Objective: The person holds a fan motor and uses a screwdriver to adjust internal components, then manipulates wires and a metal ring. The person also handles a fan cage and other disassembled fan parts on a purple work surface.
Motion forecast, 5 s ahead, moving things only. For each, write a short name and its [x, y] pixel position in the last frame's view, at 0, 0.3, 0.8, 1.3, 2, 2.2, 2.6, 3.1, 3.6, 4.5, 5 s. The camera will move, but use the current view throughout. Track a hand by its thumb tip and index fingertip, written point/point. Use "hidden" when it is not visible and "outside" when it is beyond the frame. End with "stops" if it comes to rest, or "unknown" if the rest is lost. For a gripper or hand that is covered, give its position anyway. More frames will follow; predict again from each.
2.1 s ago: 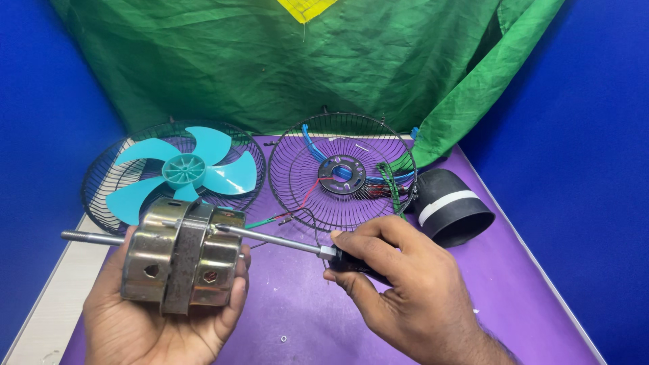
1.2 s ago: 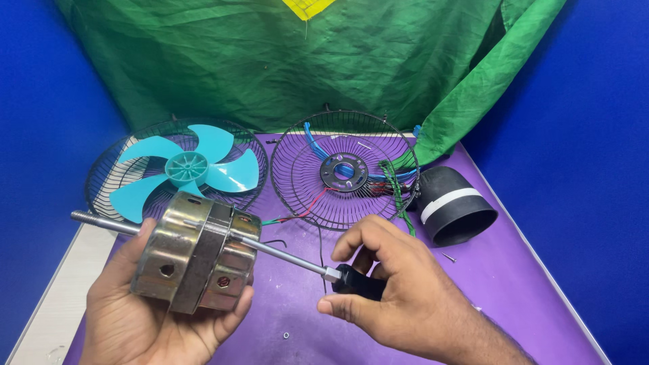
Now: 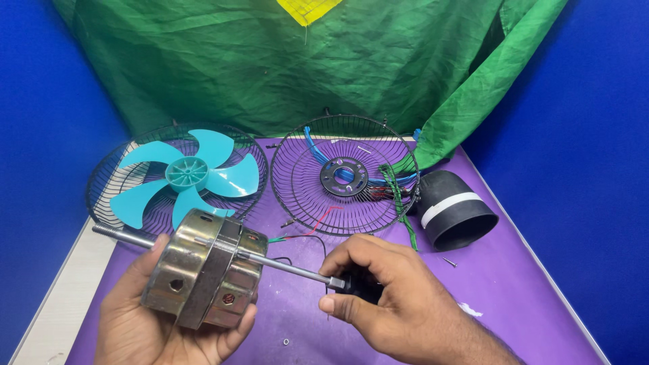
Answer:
metal fan motor with wires: [205, 270] [203, 274] [208, 281] [222, 295] [231, 295] [237, 295] [243, 274] [235, 287] [245, 273] [255, 294] [241, 303]
black-handled screwdriver: [343, 285] [336, 284] [343, 296] [350, 299] [352, 316] [359, 288] [352, 296] [357, 290] [371, 277] [379, 310] [361, 305]
left hand: [155, 241]/[213, 231] [153, 246]/[209, 233] [159, 255]/[212, 245] [177, 263]/[228, 250] [190, 266]/[238, 258] [194, 264]/[245, 257] [200, 241]/[247, 235] [198, 253]/[241, 244] [198, 244]/[245, 233] [220, 258]/[261, 258] [202, 274]/[239, 269]
right hand: [322, 307]/[327, 278] [330, 290]/[319, 281] [318, 324]/[326, 292] [335, 300]/[337, 306] [314, 324]/[324, 319] [321, 297]/[324, 284] [324, 294]/[318, 307] [320, 290]/[325, 283] [327, 275]/[333, 272] [333, 291]/[341, 298] [318, 302]/[323, 296]

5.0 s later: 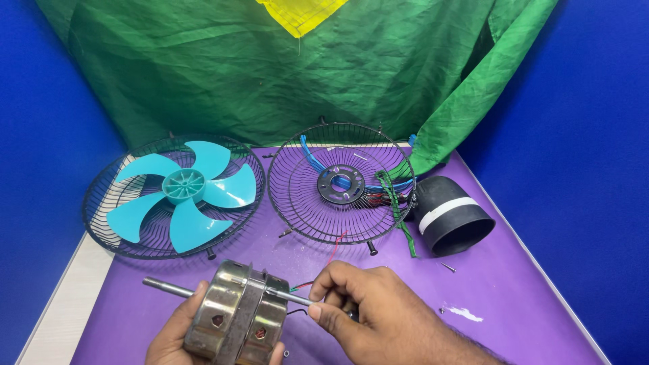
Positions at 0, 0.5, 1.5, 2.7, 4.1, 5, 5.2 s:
metal fan motor with wires: [237, 315] [235, 296] [245, 289] [251, 292] [225, 318] stops
black-handled screwdriver: [357, 316] [360, 290] [361, 299] [375, 320] [361, 306] stops
left hand: [198, 287]/[235, 281] [199, 257]/[242, 248] [201, 256]/[246, 248] [209, 257]/[260, 257] [183, 287]/[230, 275] [187, 293]/[235, 284] [187, 295]/[234, 285]
right hand: [314, 315]/[319, 308] [313, 289]/[322, 287] [317, 287]/[330, 296] [325, 294]/[336, 302] [315, 295]/[321, 287] [313, 302]/[321, 295] [313, 301]/[322, 295]

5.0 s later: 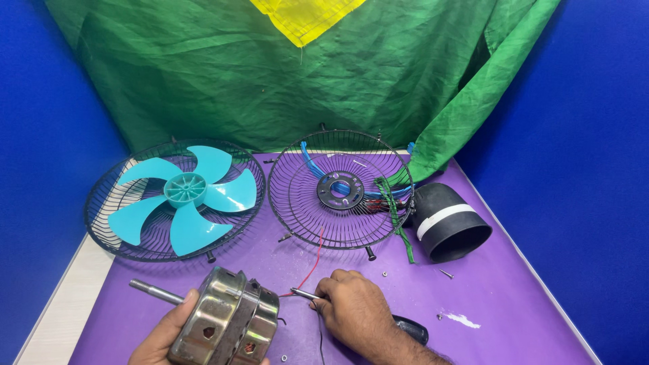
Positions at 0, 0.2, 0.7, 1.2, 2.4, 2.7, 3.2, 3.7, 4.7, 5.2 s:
metal fan motor with wires: [225, 321] [226, 321] [226, 321] [229, 320] [173, 268] [178, 270] [186, 270] [181, 271] [186, 271] [196, 268]
black-handled screwdriver: [359, 312] [359, 313] [360, 312] [360, 311] [339, 282] [319, 275] [315, 273] [316, 276] [321, 268] [328, 269]
left hand: [189, 296]/[236, 287] [189, 298]/[235, 289] [192, 294]/[237, 287] [190, 294]/[234, 290] [122, 245]/[179, 231] [130, 248]/[178, 239] [141, 246]/[188, 239] [135, 247]/[187, 238] [146, 237]/[196, 228] [151, 238]/[204, 231]
right hand: [313, 306]/[321, 299] [313, 305]/[322, 299] [313, 305]/[323, 299] [313, 304]/[322, 296] [332, 299]/[340, 277] [305, 306]/[314, 265] [300, 304]/[309, 262] [308, 296]/[310, 261] [315, 297]/[312, 260] [323, 292]/[320, 263]

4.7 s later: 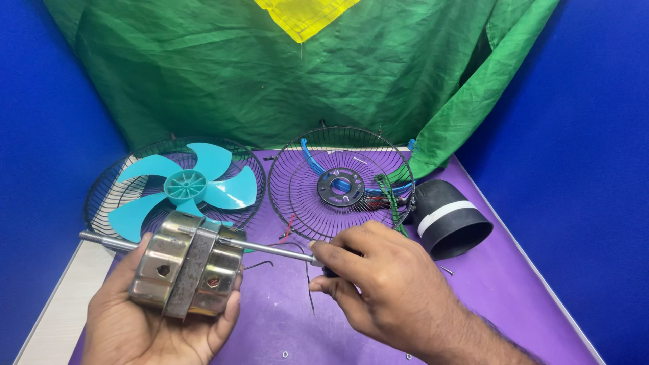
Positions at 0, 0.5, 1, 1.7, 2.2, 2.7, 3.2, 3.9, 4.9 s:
metal fan motor with wires: [188, 266] [198, 262] [202, 254] [204, 262] [186, 297] [213, 302] [222, 290] [295, 268] [301, 307]
black-handled screwdriver: [322, 262] [331, 263] [336, 256] [337, 260] [342, 289] [345, 295] [346, 286] stops
left hand: [148, 231]/[197, 223] [153, 232]/[206, 225] [155, 222]/[213, 215] [158, 233]/[212, 231] [152, 267]/[191, 264] [178, 273]/[216, 272] [192, 258]/[230, 254] [304, 276]/[268, 229] [241, 203]/[255, 216]
right hand: [316, 290]/[314, 254] [325, 285]/[321, 257] [332, 278]/[326, 248] [334, 277]/[322, 255] [336, 306]/[335, 285] [333, 307]/[334, 291] [320, 294]/[328, 259] [339, 212]/[284, 236] [314, 284]/[288, 280]

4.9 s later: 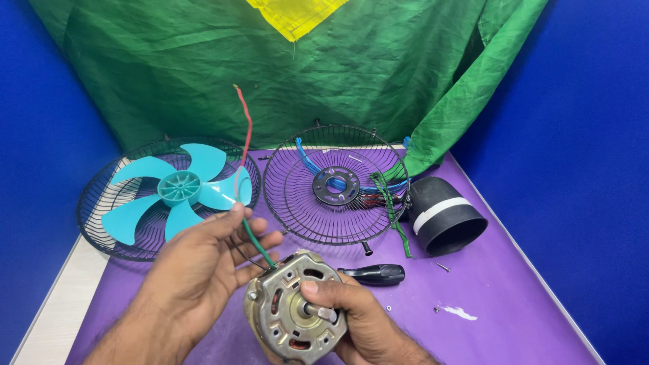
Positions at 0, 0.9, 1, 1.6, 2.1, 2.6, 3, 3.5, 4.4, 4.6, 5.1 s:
metal fan motor with wires: [296, 308] [321, 269] [318, 257] [331, 255] [285, 296] [210, 301] [170, 303] [129, 319] [107, 286] [159, 271] [177, 274]
left hand: [234, 204]/[249, 217] [167, 185]/[184, 194] [167, 197]/[183, 203] [204, 224]/[215, 233] [271, 266]/[293, 265] [188, 282]/[209, 276] [103, 286]/[187, 262] [69, 295]/[186, 267] [30, 268]/[150, 242] [106, 249]/[171, 239] [139, 243]/[182, 239]
right hand: [309, 284]/[282, 281] [321, 255]/[319, 233] [301, 282]/[329, 218] [359, 228]/[322, 233] [297, 270]/[281, 262] [327, 219]/[320, 241] [303, 254]/[305, 262] [320, 239]/[322, 242] [373, 230]/[379, 235] [373, 226]/[372, 235] [367, 224]/[368, 239]

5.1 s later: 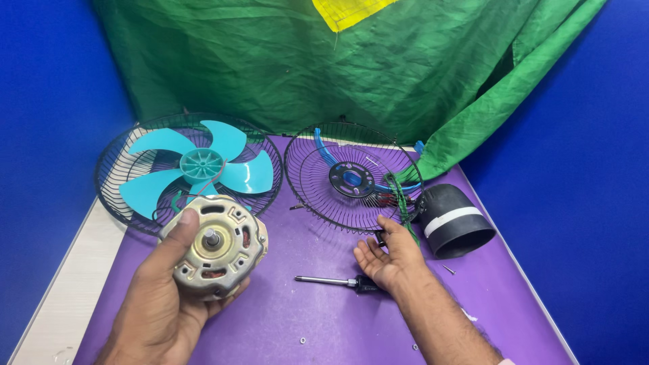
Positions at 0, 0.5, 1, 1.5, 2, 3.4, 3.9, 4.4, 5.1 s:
metal fan motor with wires: [215, 246] [208, 248] [234, 253] [234, 257] [245, 235] [167, 268] [163, 303] [172, 323] [172, 313]
black wire fan cage with center ring: [352, 179] [345, 155] [312, 183] [280, 198] [244, 224] [330, 202] [306, 239] [320, 266] [320, 266]
left hand: [186, 212]/[217, 213] [158, 213]/[204, 220] [204, 219]/[234, 225] [206, 220]/[243, 217] [203, 230]/[238, 225] [103, 229]/[164, 223] [110, 265]/[162, 259] [134, 279]/[179, 281] [140, 270]/[186, 270]
right hand: [380, 217]/[377, 232] [377, 224]/[371, 212] [378, 265]/[367, 239] [364, 292]/[350, 258] [342, 311]/[327, 271] [382, 272]/[368, 269] [364, 295]/[353, 306] [378, 248]/[392, 247] [361, 242]/[346, 232]

